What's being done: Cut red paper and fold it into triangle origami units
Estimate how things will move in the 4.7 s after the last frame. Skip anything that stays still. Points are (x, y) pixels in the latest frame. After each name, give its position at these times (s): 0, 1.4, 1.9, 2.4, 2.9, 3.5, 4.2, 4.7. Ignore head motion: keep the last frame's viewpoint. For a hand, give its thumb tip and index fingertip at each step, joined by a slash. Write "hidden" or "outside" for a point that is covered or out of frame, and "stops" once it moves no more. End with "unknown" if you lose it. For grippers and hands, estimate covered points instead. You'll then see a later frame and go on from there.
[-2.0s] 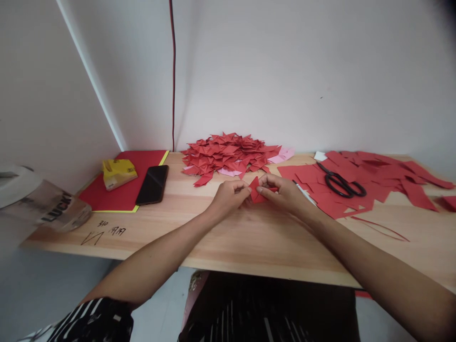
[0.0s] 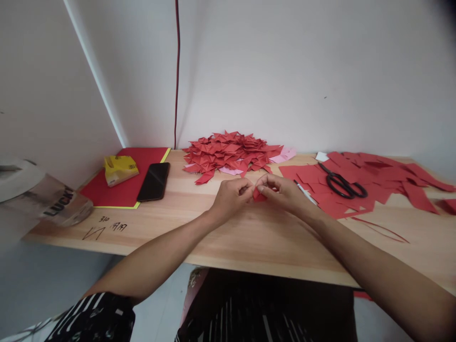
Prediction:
small folded red paper: (259, 194) (254, 180) (256, 185) (258, 184) (256, 183) (254, 181) stops
left hand: (251, 189)/(253, 198) (247, 178)/(245, 187) (253, 190)/(252, 196) (257, 188)/(259, 190) (255, 186)/(252, 187) (254, 184)/(249, 186) (253, 187)/(243, 178) (253, 189)/(250, 190)
right hand: (260, 188)/(259, 192) (268, 183)/(265, 184) (258, 188)/(258, 191) (262, 182)/(263, 192) (260, 181)/(260, 191) (258, 185)/(259, 190) (257, 188)/(258, 191) (258, 189)/(257, 192)

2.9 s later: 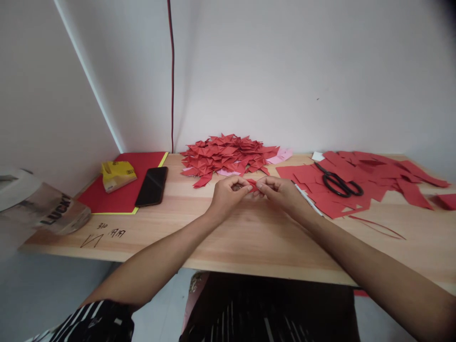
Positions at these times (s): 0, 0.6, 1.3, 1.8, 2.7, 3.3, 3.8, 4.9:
left hand: (252, 188)/(249, 189) (250, 186)/(246, 188) (250, 189)/(240, 180) (250, 190)/(247, 192) (250, 192)/(248, 198) (250, 193)/(246, 199) (248, 194)/(247, 198) (251, 189)/(253, 194)
right hand: (256, 183)/(256, 193) (255, 187)/(256, 192) (254, 190)/(255, 193) (255, 190)/(254, 193) (254, 191)/(258, 198) (253, 192)/(258, 198) (254, 193)/(256, 196) (255, 187)/(257, 189)

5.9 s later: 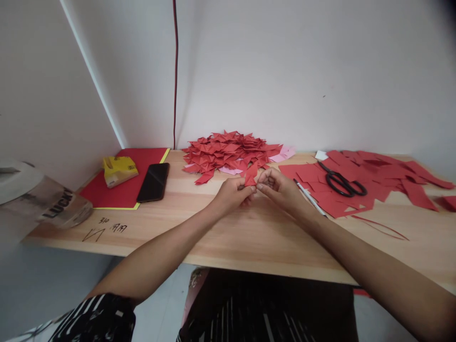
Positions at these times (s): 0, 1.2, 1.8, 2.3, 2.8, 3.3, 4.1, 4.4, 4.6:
left hand: (256, 189)/(253, 195) (255, 193)/(252, 196) (250, 193)/(251, 197) (252, 193)/(252, 199) (252, 191)/(248, 197) (250, 191)/(251, 197) (252, 193)/(249, 196) (252, 192)/(246, 195) (254, 189)/(245, 181)
right hand: (257, 186)/(261, 183) (256, 192)/(258, 194) (256, 192)/(258, 196) (254, 193)/(258, 196) (254, 193)/(259, 197) (254, 192)/(261, 196) (254, 192)/(259, 196) (254, 188)/(258, 194) (256, 185)/(258, 193)

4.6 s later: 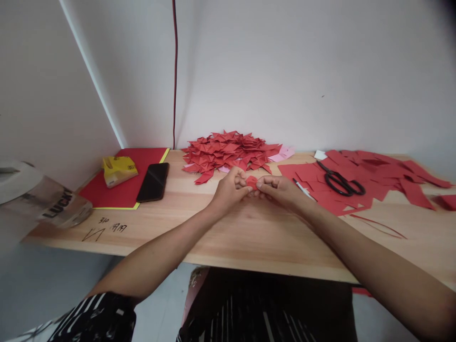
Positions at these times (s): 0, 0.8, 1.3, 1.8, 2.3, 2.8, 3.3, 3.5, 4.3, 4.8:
left hand: (254, 188)/(245, 180) (252, 191)/(251, 187) (252, 193)/(248, 190) (249, 194)/(249, 191) (254, 193)/(248, 189) (255, 186)/(249, 189) (252, 192)/(251, 194) stops
right hand: (255, 184)/(258, 192) (254, 186)/(258, 194) (255, 186)/(259, 193) (255, 187)/(259, 196) (255, 189)/(260, 197) (256, 188)/(261, 195) (256, 190)/(260, 197) (255, 191)/(260, 198) stops

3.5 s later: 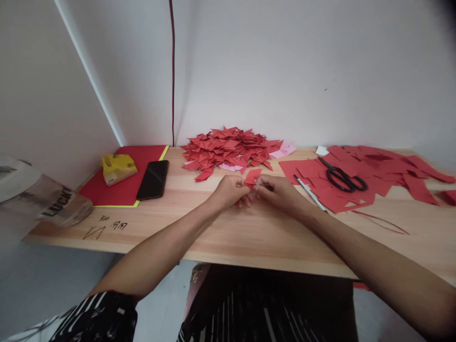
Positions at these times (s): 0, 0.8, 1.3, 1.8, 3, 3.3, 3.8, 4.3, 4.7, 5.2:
small folded red paper: (252, 177) (252, 178) (253, 177) (254, 176) (254, 176) (254, 176) (254, 175) (258, 175) stops
left hand: (252, 191)/(251, 193) (252, 191)/(251, 193) (251, 192)/(251, 194) (253, 191)/(250, 192) (251, 189)/(247, 191) (255, 190)/(249, 191) (254, 186)/(247, 190) (249, 187)/(248, 188) (246, 184)/(248, 182) (255, 181)/(251, 179)
right hand: (255, 188)/(260, 195) (256, 190)/(261, 195) (257, 191)/(262, 194) (255, 189)/(261, 193) (257, 191)/(258, 194) (254, 189)/(261, 193) (257, 190)/(259, 194) (265, 181)/(257, 169) (263, 176)/(261, 176) (263, 176)/(262, 178)

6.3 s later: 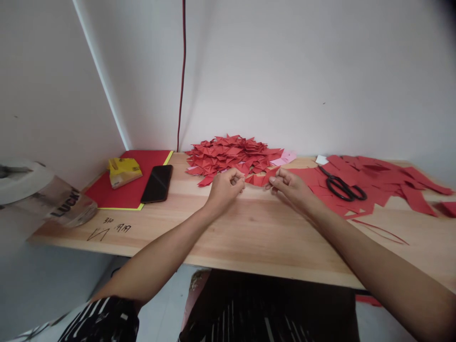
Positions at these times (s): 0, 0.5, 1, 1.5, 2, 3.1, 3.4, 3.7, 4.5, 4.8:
small folded red paper: (260, 180) (259, 184) (255, 185) (252, 192) (254, 190) (264, 187) (265, 190) (261, 187) (255, 194) (251, 196)
left hand: (243, 181)/(243, 183) (256, 190)/(254, 187) (256, 189)/(251, 189) (254, 188)/(250, 191) (254, 188)/(253, 190) (255, 185)/(260, 185) (254, 185)/(261, 187) (255, 186)/(256, 190) (258, 189)/(257, 195) (256, 188)/(253, 195)
right hand: (268, 178)/(276, 183) (261, 186)/(263, 189) (259, 187)/(261, 191) (261, 188)/(253, 185) (259, 186)/(254, 185) (265, 183)/(270, 191) (264, 183)/(269, 193) (260, 187)/(264, 191) (258, 188)/(261, 189) (255, 190)/(259, 190)

